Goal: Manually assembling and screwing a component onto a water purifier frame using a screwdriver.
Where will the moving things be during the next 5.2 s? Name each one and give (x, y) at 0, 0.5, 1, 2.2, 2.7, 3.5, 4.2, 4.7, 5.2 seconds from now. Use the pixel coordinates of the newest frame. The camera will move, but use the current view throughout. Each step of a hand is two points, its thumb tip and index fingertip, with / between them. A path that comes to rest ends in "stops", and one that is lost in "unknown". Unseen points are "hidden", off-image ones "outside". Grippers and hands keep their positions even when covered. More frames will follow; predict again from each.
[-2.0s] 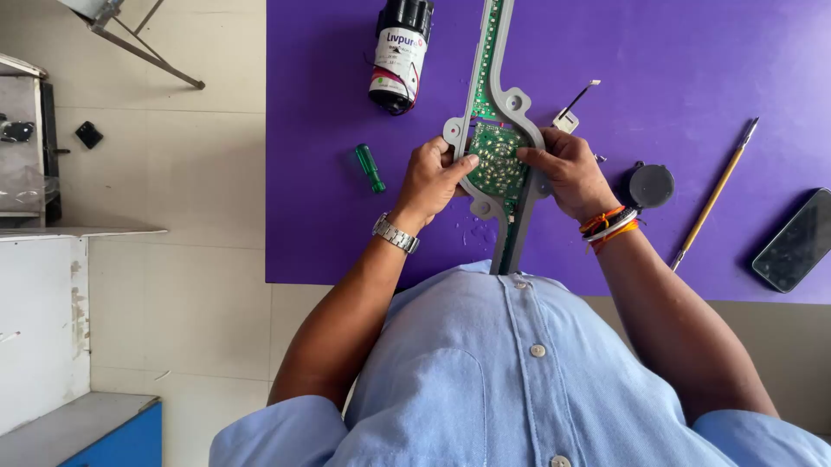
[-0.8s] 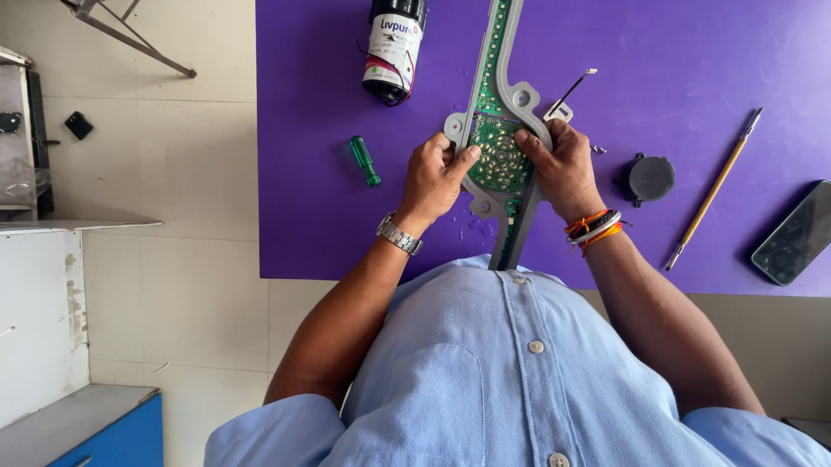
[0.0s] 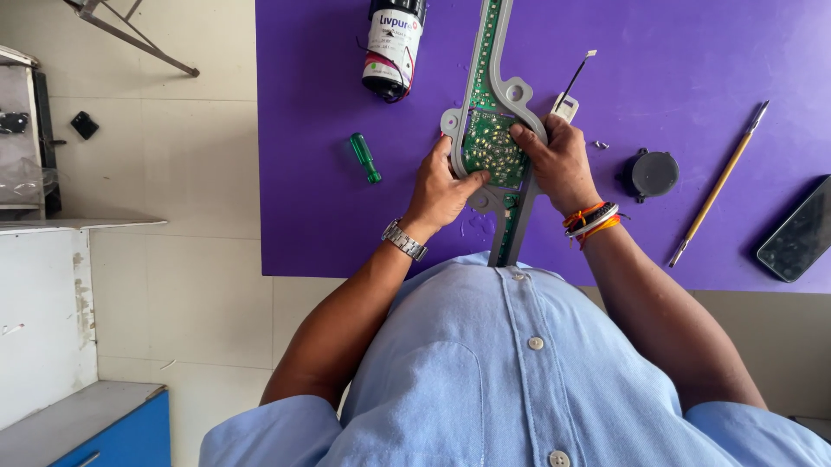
gray plastic frame with green circuit board: (493, 147) (490, 145) (493, 147) (471, 124) (467, 151) (467, 156) (468, 156) (469, 167) (471, 160)
left hand: (489, 172)/(476, 143) (484, 171)/(473, 143) (478, 154)/(476, 148) (455, 131)/(451, 122) (454, 157)/(448, 155) (456, 160)/(439, 170) (462, 147)/(444, 147) (458, 150)/(459, 148) (464, 154)/(461, 147)
right hand: (515, 128)/(523, 138) (511, 168)/(517, 146) (515, 167)/(517, 147) (534, 180)/(511, 183) (497, 210)/(499, 198) (477, 189)/(484, 169) (472, 186)/(471, 152) (482, 158)/(485, 154) (483, 152)/(489, 152)

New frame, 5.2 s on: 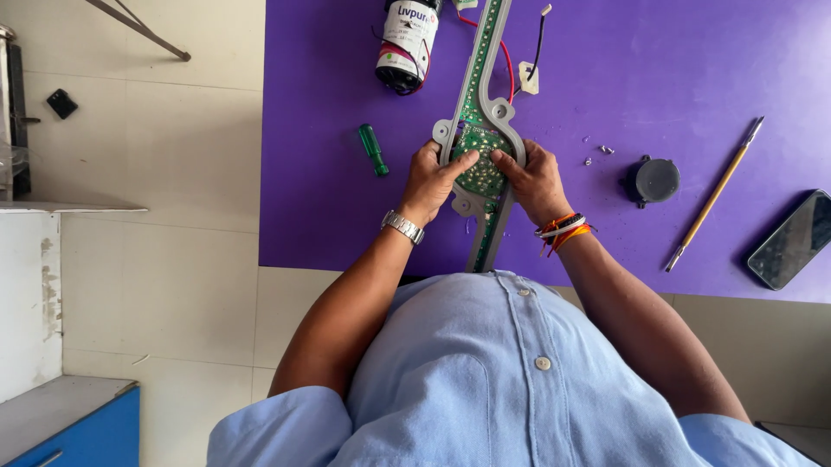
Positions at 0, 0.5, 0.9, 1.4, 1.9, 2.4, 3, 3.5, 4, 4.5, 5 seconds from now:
left hand: (475, 154)/(471, 147) (476, 159)/(475, 149) (472, 156)/(468, 146) (461, 148)/(458, 158) (466, 154)/(463, 143) (471, 154)/(467, 148) (467, 172)/(469, 160) (472, 170)/(470, 166) (461, 163)/(460, 167) (466, 161)/(454, 172) (462, 176)/(461, 165)
right hand: (493, 152)/(498, 152) (498, 146)/(497, 153) (498, 167)/(495, 144) (493, 174)/(494, 154) (497, 160)/(503, 152) (497, 158)/(507, 153) (512, 158)/(508, 148) (512, 155)/(509, 146) (515, 152)/(507, 144) (514, 154)/(507, 144) (489, 168)/(538, 103)

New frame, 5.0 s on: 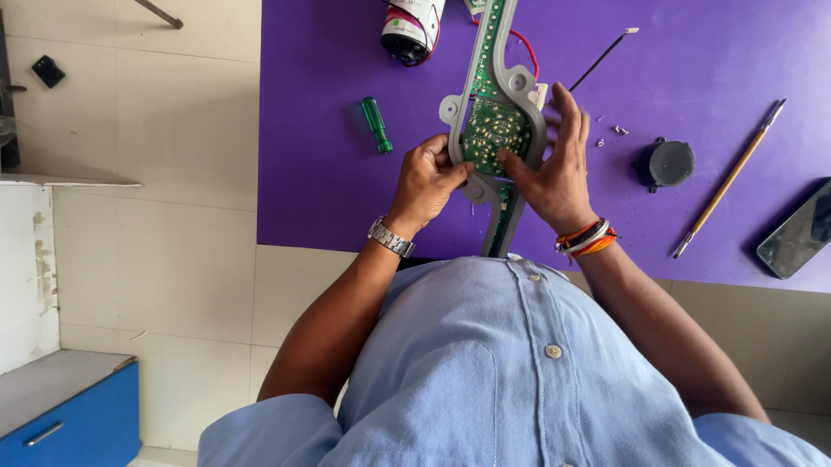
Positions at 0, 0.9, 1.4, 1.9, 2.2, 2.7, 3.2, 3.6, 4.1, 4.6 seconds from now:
round black plastic cover: (670, 163) (670, 163) (670, 163) (670, 163) (670, 163) (685, 169) (726, 181) (735, 191) (730, 195) (701, 190)
right hand: (501, 156)/(556, 88) (472, 118)/(519, 70) (479, 176)/(505, 132) (517, 180)/(550, 140) (685, 163)/(758, 131) (640, 187)/(731, 139) (751, 186)/(698, 176) (754, 199)/(681, 173) (746, 203)/(672, 170) (704, 214)/(660, 164)

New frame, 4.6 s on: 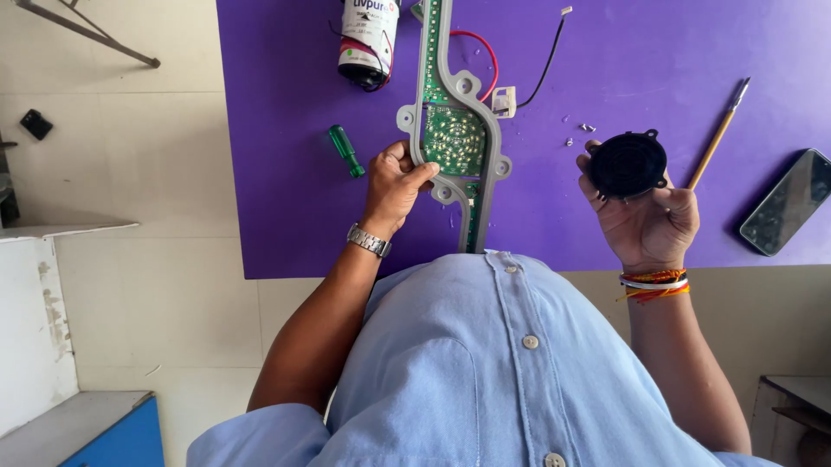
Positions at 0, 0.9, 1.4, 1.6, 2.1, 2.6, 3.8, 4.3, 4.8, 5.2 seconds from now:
round black plastic cover: (628, 165) (592, 174) (467, 158) (448, 149) (441, 145) (450, 140) (426, 138) (421, 157) (437, 160) (436, 168)
left hand: (436, 163)/(430, 157) (436, 163)/(431, 155) (437, 165)/(432, 157) (431, 164)/(431, 157) (432, 166)/(430, 156) (433, 164)/(431, 155) (394, 149)/(418, 122) (374, 165)/(422, 141) (443, 196)/(400, 84) (448, 199)/(430, 129)
right hand: (665, 188)/(621, 143) (624, 200)/(599, 133) (480, 196)/(503, 116) (461, 181)/(465, 111) (457, 182)/(458, 105) (493, 150)/(482, 141) stops

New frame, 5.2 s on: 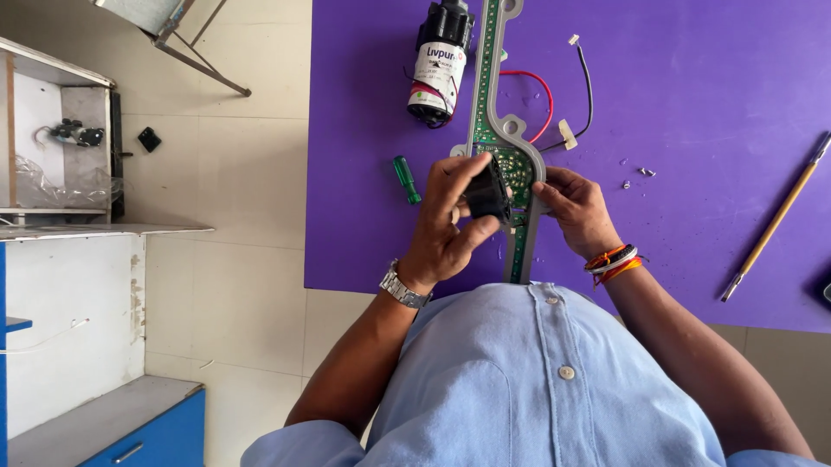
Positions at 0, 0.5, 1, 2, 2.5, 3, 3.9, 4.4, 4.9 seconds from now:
round black plastic cover: (487, 189) (495, 192) (491, 191) (497, 180) stops
left hand: (494, 221)/(483, 156) (490, 219)/(489, 161) (504, 218)/(514, 163) (506, 210)/(496, 149) (503, 213)/(521, 159) (468, 217)/(537, 132) (468, 200)/(533, 147) (469, 196)/(532, 149) (363, 155)/(358, 131)

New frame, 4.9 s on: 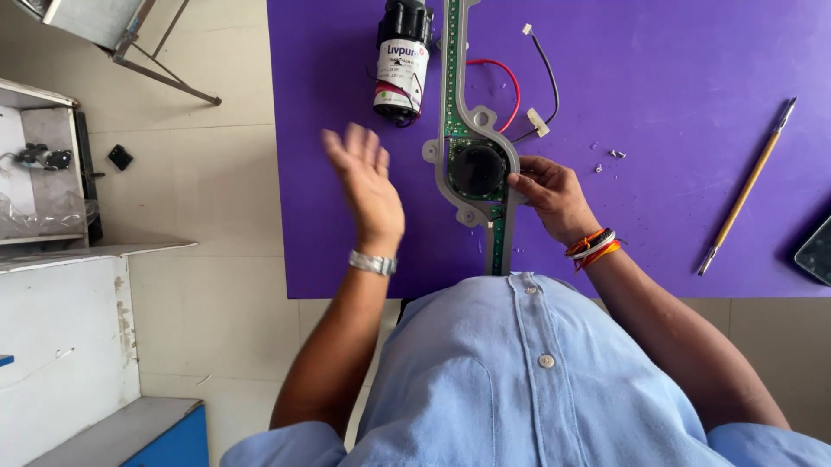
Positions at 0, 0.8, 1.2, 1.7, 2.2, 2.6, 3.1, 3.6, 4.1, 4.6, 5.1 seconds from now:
small silver screw: (619, 154) (619, 154) (619, 154) (619, 154) (619, 154) (619, 154) (619, 154) (619, 154) (619, 154) (614, 150) (539, 122)
left hand: (334, 155)/(329, 130) (475, 173)/(470, 156) (481, 174)/(471, 158) (483, 176)/(472, 158) (484, 179)/(471, 161) (483, 180)/(470, 160) (482, 179)/(471, 160) (472, 180)/(463, 166) (474, 176)/(465, 162) (476, 174)/(465, 160) (481, 179)/(468, 164)
right hand: (513, 176)/(506, 163) (516, 169)/(508, 156) (504, 175)/(505, 152) (500, 182)/(521, 132) (492, 199)/(493, 136) (493, 200)/(490, 138) (496, 204)/(506, 134) (649, 148)/(653, 136) (624, 157)/(625, 147) (623, 154)/(624, 150) (553, 123)/(555, 113)

